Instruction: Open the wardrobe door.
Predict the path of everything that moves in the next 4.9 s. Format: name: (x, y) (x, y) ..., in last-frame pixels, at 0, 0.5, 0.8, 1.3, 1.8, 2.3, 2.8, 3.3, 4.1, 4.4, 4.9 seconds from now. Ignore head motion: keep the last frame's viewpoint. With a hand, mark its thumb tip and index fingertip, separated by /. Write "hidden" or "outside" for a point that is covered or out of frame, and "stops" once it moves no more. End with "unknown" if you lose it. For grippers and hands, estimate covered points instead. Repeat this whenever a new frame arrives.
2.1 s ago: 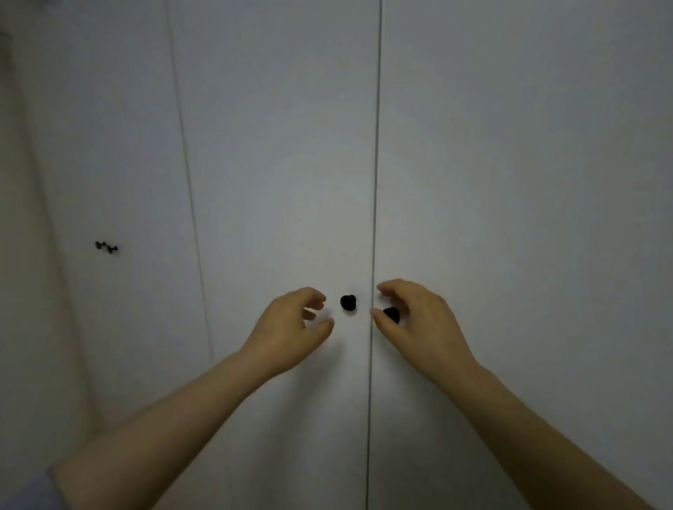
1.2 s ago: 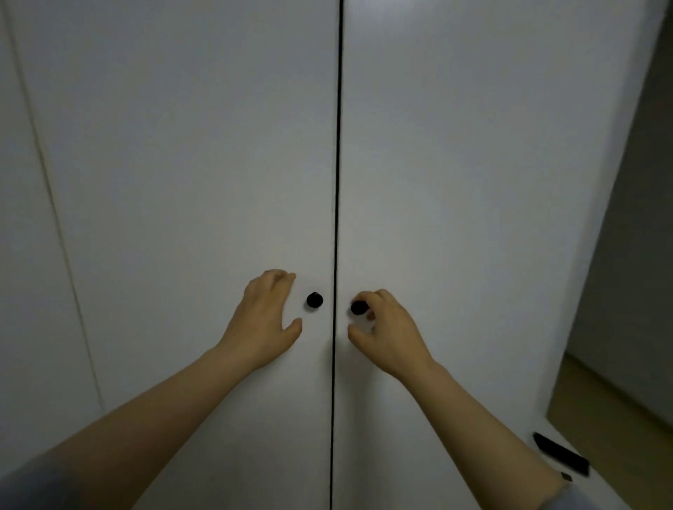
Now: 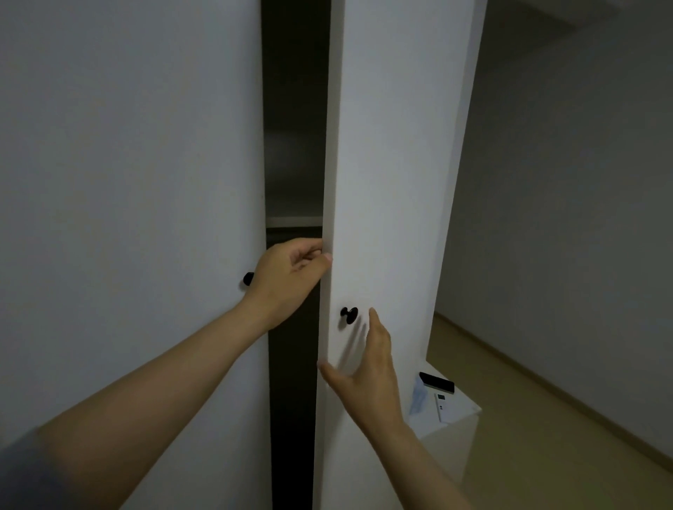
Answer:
white wardrobe door with black knob: (381, 247) (390, 254) (413, 255) (496, 280) (530, 285) (538, 286) stops
white wardrobe door with black knob: (131, 242) (131, 242) (131, 242) (131, 242) (131, 242) (131, 242) (131, 242) (138, 271) (146, 284) (114, 286) outside
left hand: (328, 253)/(338, 243) (338, 266)/(339, 242) (338, 298)/(333, 272) (427, 332)/(421, 309) (499, 354)/(482, 327) (445, 356)/(440, 333) (294, 307)/(285, 278) (268, 287)/(258, 274) (258, 337)/(243, 335) (222, 380)/(197, 378) outside
right hand: (316, 358)/(369, 307) (319, 369)/(372, 317) (365, 394)/(402, 333) (506, 423)/(501, 381) (608, 402)/(612, 401) (512, 395)/(522, 376) (366, 336)/(372, 321) (326, 302)/(325, 290) (273, 285)/(251, 262) (212, 320)/(183, 283) outside

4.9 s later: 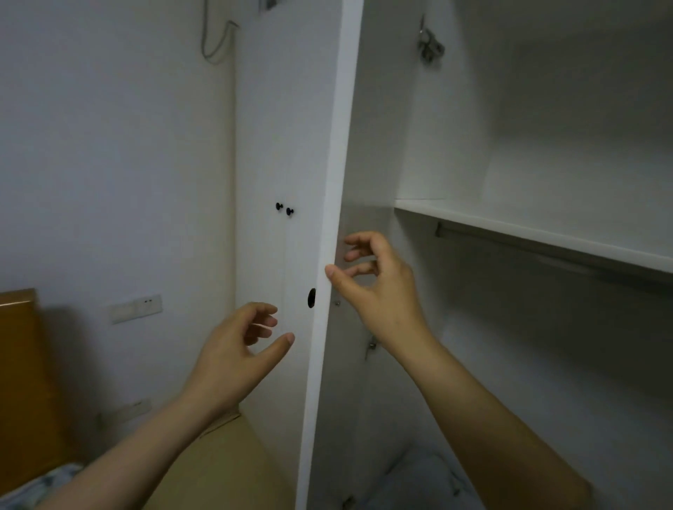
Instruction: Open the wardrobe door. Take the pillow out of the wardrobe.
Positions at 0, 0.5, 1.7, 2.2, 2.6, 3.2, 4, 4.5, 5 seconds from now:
white wardrobe door with black knob: (357, 216) (299, 221) outside stops
floral pillow: (415, 484) (415, 484) (415, 484) (415, 484) (415, 484) (415, 484) outside outside outside
left hand: (290, 333)/(281, 307) (176, 324)/(165, 299) (472, 394)/(460, 372) (500, 452)/(489, 433) (473, 491)/(468, 474) outside outside outside (472, 503)/(461, 508)
right hand: (329, 265)/(344, 239) (230, 232)/(254, 218) (549, 392)/(548, 382) (597, 497)/(597, 488) outside outside outside outside outside

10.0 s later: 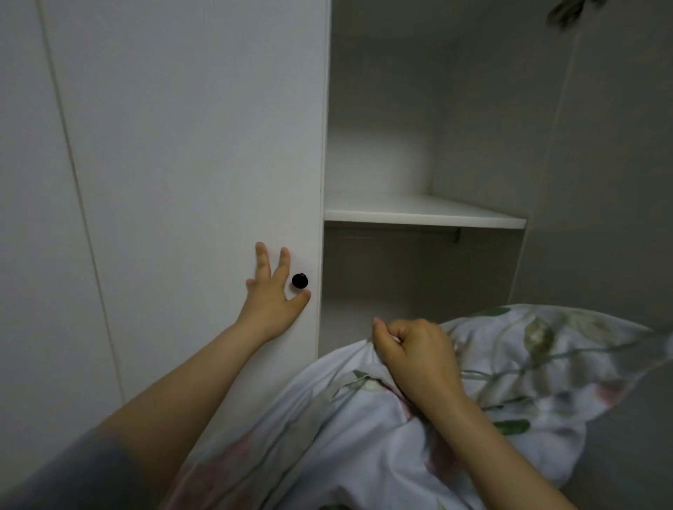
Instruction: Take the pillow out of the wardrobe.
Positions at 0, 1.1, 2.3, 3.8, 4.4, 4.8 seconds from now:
white wardrobe door with black knob: (605, 221) (605, 221) (605, 221) (464, 267) (429, 243) (422, 253)
white wardrobe door with black knob: (205, 221) (211, 236) stops
floral pillow: (379, 426) (366, 447) outside outside (265, 432) (264, 426)
left hand: (309, 287)/(284, 245) (323, 326)/(324, 358) (561, 461)/(544, 507) (317, 405)/(293, 444) (262, 355)/(236, 383) (261, 357)/(239, 384)
right hand: (374, 323)/(410, 355) (399, 325)/(429, 371) outside (379, 386)/(402, 397) (325, 324)/(339, 322) (319, 313)/(333, 306)

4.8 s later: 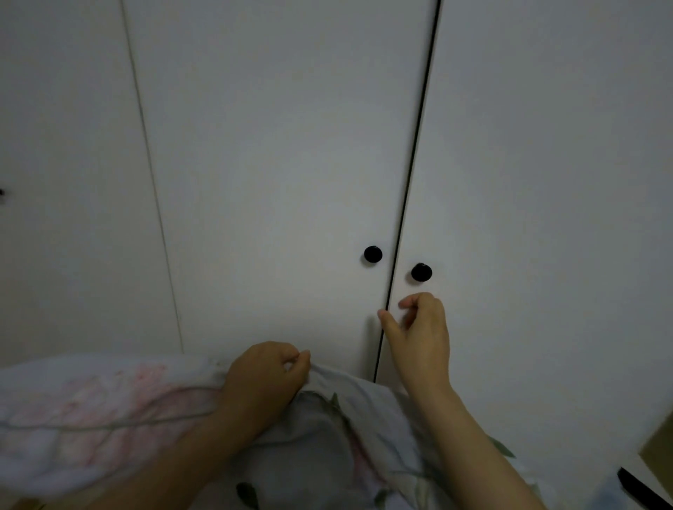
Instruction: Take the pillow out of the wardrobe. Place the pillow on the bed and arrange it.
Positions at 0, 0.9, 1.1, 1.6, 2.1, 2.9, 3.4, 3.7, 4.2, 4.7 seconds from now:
white wardrobe door with black knob: (547, 252) (445, 306) (445, 306) hidden hidden hidden hidden hidden hidden hidden
floral pillow: (300, 436) (246, 502) outside outside hidden hidden hidden hidden hidden hidden
left hand: (307, 353)/(280, 377) (220, 400)/(193, 448) (113, 450)/outside outside unknown
right hand: (383, 310)/(402, 304) (269, 398)/(273, 394) (175, 445)/(205, 462) outside unknown

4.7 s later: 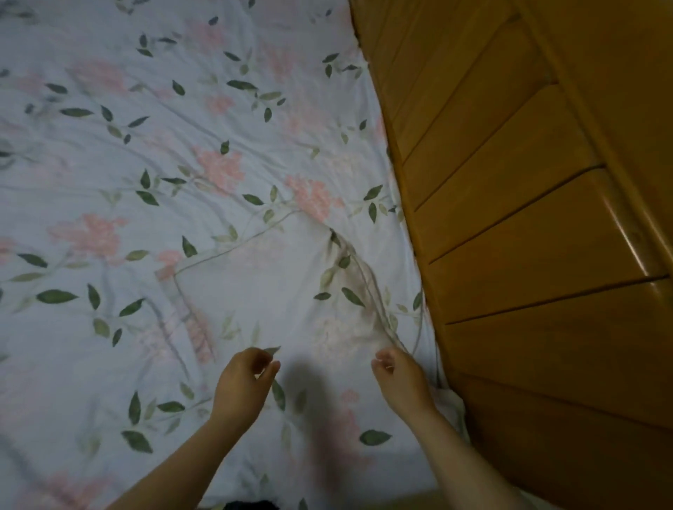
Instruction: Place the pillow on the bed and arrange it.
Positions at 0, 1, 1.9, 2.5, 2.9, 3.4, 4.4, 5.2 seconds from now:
floral pillow: (316, 363) (303, 366) (324, 265) (331, 270) (330, 271) (328, 284) (309, 457) (309, 457)
left hand: (277, 358)/(272, 360) (282, 374)/(263, 387) (283, 273)/(263, 271) (293, 382)/(263, 376) (279, 392)/(253, 392) (250, 410)/(247, 419) (410, 471)/(401, 439) unknown
right hand: (373, 360)/(372, 360) (349, 352)/(370, 341) (386, 271)/(419, 263) (385, 378)/(392, 369) (379, 407)/(377, 383) (379, 431)/(379, 437) outside unknown

